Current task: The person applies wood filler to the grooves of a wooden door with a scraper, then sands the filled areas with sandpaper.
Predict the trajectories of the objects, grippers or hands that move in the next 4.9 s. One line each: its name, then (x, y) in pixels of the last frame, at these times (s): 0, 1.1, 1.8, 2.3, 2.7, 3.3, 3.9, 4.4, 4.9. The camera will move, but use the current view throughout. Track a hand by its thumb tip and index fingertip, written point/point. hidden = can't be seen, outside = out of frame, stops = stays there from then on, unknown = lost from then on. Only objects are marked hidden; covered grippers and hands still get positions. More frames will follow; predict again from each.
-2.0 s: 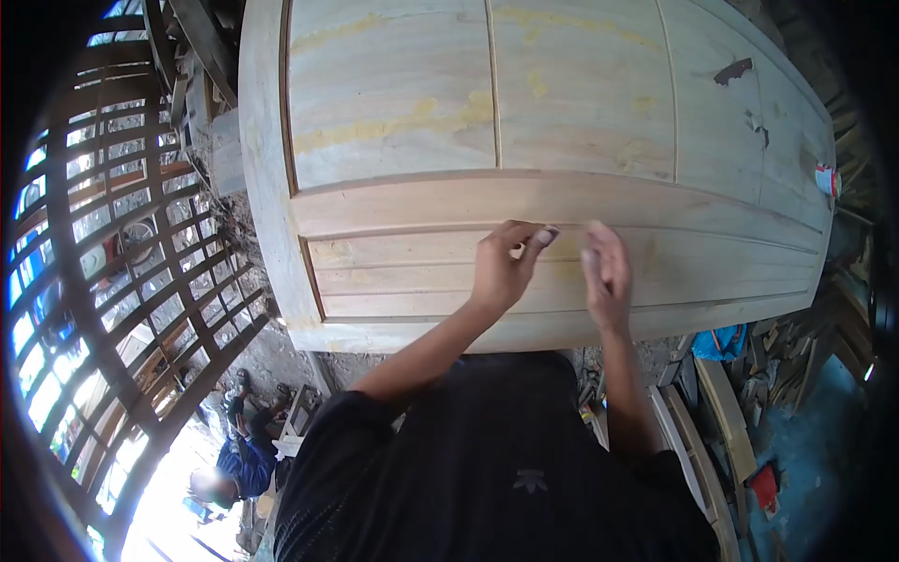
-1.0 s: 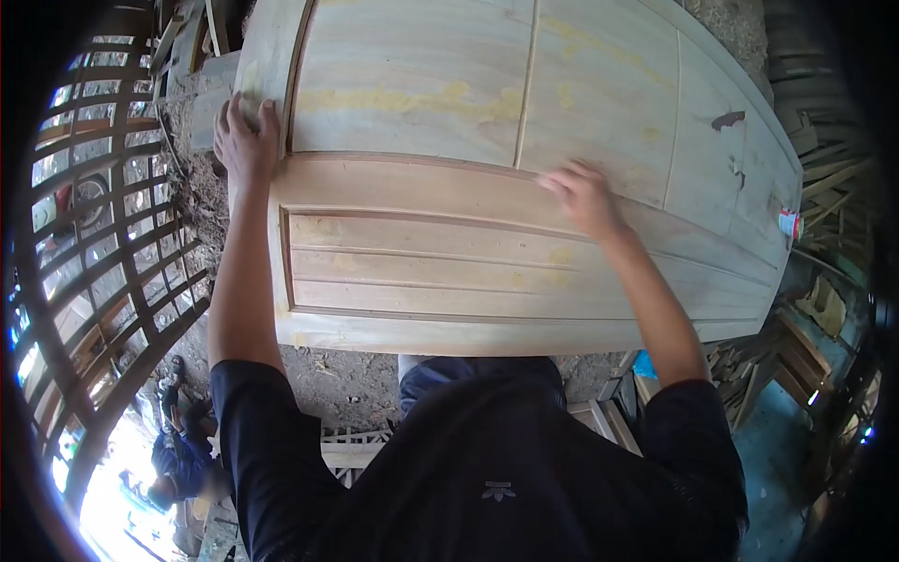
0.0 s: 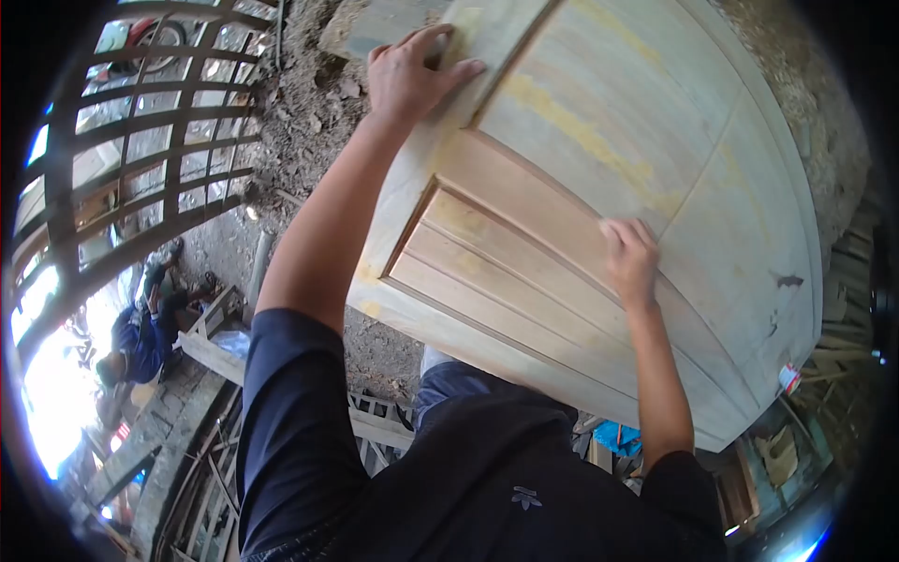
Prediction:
small folded piece of sandpaper: (605, 225) (557, 187) (527, 166) (582, 207) (640, 254) (554, 184) (531, 164) (506, 151) (536, 177)
left hand: (481, 68)/(448, 32) (467, 45)/(432, 18) (473, 52)/(434, 19) stops
right hand: (606, 225)/(601, 221) (549, 184)/(542, 177) (544, 189)/(531, 172) (585, 221)/(577, 208) (644, 266)/(641, 255) (566, 196)/(561, 191) (533, 166)/(534, 166) (531, 174)/(518, 159) (553, 198)/(536, 174)

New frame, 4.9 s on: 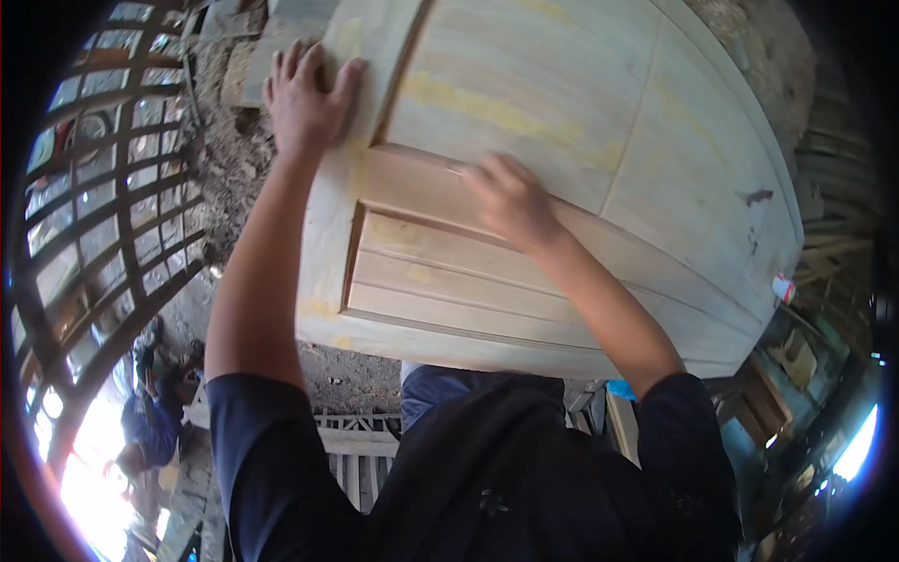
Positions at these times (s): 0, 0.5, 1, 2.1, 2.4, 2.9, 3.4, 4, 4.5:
small folded piece of sandpaper: (458, 171) (554, 203) (398, 153) (452, 165) (406, 161) (380, 148) (406, 158) (615, 230) (603, 228)
right hand: (482, 187)/(456, 169) (569, 222)/(558, 210) (426, 169)/(405, 156) (465, 169)/(447, 158) (439, 174)/(410, 168) (401, 158)/(388, 155) (437, 173)/(410, 159) (625, 246)/(616, 232) (618, 246)/(609, 227)

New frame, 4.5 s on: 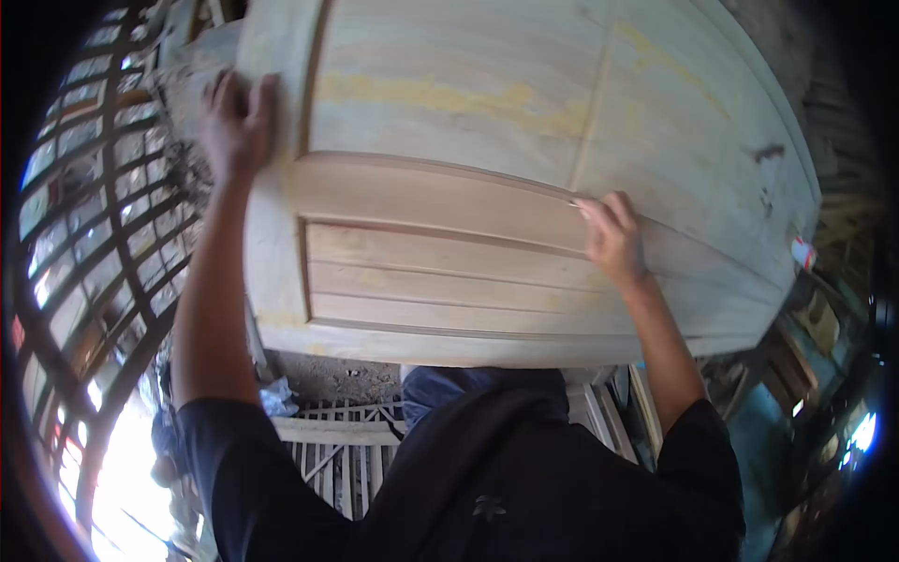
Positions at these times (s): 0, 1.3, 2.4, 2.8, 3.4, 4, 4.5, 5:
small folded piece of sandpaper: (576, 202) (300, 161) (660, 232) (691, 248) (695, 249) (714, 252) (712, 252) (640, 225)
left hand: (270, 81)/(239, 73) (264, 81)/(229, 72) (262, 84)/(228, 76) (251, 85)/(224, 76) (242, 90)/(215, 80) (242, 87)/(216, 77) (248, 89)/(217, 79) (260, 85)/(224, 77)
right hand: (596, 222)/(581, 201) (335, 169)/(308, 163) (661, 252)/(660, 231) (693, 259)/(691, 246) (701, 265)/(699, 253) (711, 264)/(714, 249) (707, 261)/(709, 247) (642, 248)/(641, 222)

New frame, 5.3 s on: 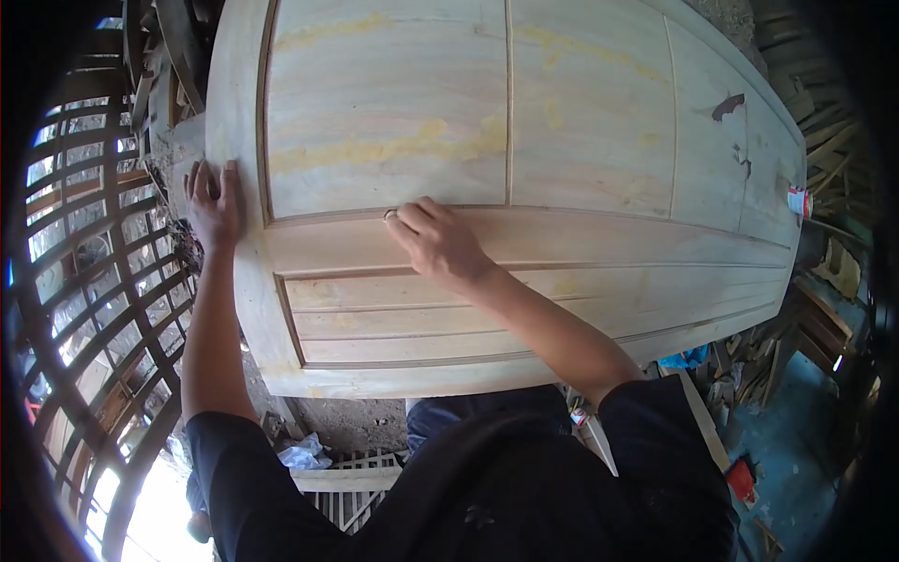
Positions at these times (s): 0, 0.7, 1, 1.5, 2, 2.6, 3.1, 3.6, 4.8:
small folded piece of sandpaper: (391, 215) (518, 171) (514, 80) (516, 63) outside outside (524, 25) (517, 135) (518, 121)
right hand: (414, 238)/(389, 224) (519, 175)/(519, 175) (515, 86)/(521, 89) (517, 63)/(522, 67) outside outside (515, 19)/(531, 30) (516, 128)/(526, 135) (516, 124)/(523, 129)

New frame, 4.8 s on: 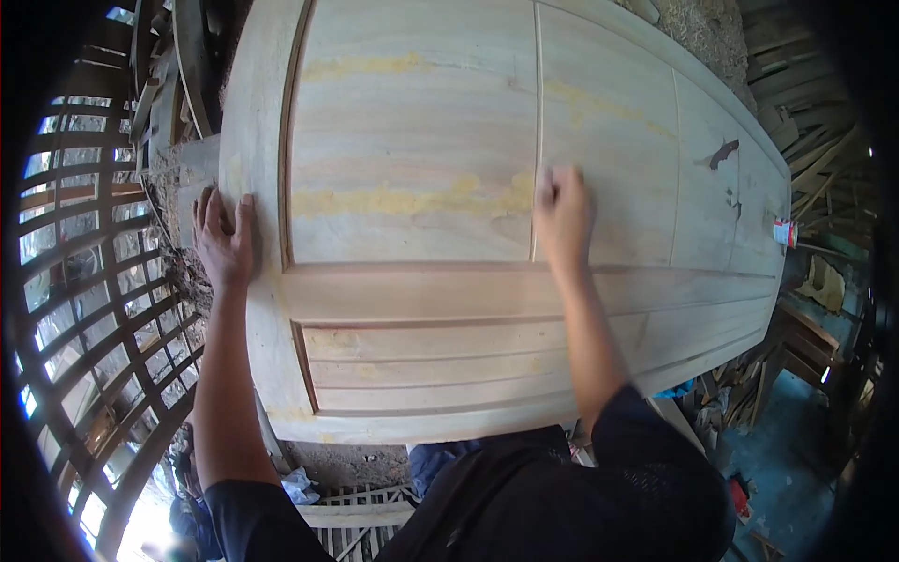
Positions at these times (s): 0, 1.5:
small folded piece of sandpaper: (545, 180) outside
right hand: (542, 182)/(549, 188) (531, 14)/(533, 8)

